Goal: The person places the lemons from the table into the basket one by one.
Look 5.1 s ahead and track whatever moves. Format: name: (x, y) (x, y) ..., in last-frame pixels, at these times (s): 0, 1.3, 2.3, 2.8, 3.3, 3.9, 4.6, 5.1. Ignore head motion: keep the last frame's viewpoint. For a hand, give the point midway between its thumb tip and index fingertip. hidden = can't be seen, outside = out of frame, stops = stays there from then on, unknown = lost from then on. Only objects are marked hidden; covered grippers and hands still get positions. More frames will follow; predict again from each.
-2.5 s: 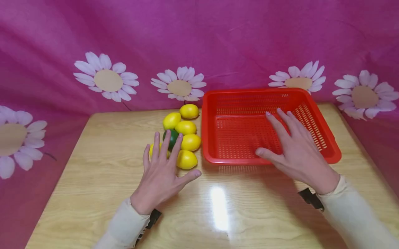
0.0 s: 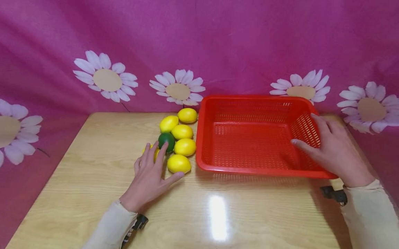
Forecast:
left hand: (179, 155) (176, 155) (174, 158) (176, 156) (176, 157) (167, 155) (164, 155) (166, 162)
right hand: (301, 128) (311, 131) (314, 135) stops

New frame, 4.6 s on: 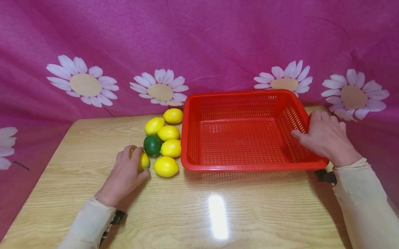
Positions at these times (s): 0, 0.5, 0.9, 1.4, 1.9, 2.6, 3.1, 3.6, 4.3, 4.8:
yellow lemon: (140, 159) (139, 160) (138, 160) (140, 161) (139, 161) (139, 157) (140, 152) (140, 145) (147, 137) (151, 134)
left hand: (150, 158) (152, 165) (153, 167) (152, 167) (151, 167) (151, 164) (154, 161) (156, 154) (163, 148) (167, 145)

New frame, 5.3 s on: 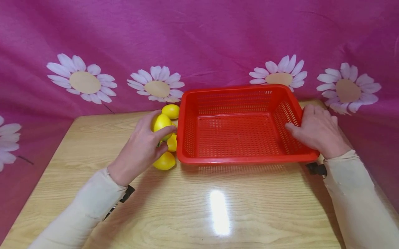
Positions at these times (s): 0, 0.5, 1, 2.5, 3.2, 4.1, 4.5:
yellow lemon: (162, 127) (168, 123) (178, 123) (201, 127) (200, 120) (204, 114) (205, 115)
left hand: (176, 138) (181, 135) (191, 136) (210, 139) (210, 130) (214, 124) (214, 124)

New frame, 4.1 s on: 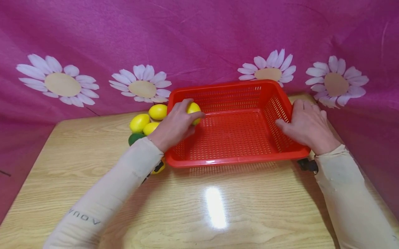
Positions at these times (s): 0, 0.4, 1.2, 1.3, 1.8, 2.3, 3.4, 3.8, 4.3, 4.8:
yellow lemon: (193, 113) (194, 114) (196, 119) (196, 119) (195, 121) (195, 122) (195, 124) (195, 123) (197, 123) (199, 122)
left hand: (203, 124) (204, 123) (205, 128) (205, 129) (204, 131) (203, 131) (203, 133) (203, 132) (204, 129) (205, 126)

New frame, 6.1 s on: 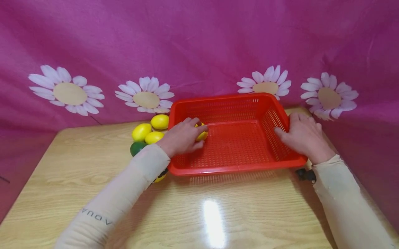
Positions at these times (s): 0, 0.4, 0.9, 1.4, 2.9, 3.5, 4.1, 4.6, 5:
left hand: (207, 139) (208, 136) (203, 127) (190, 125) (163, 138) (155, 145) (151, 153) stops

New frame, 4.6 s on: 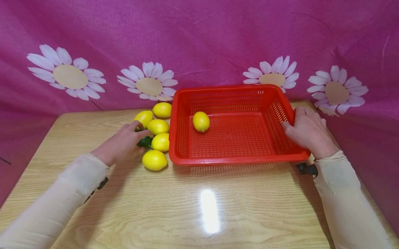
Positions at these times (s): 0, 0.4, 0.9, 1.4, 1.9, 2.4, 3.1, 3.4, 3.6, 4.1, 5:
dark green lemon: (143, 139) (144, 139) (143, 139) (142, 139) (143, 139) (143, 140) (143, 139) (142, 140) (141, 140) (138, 139) (134, 134)

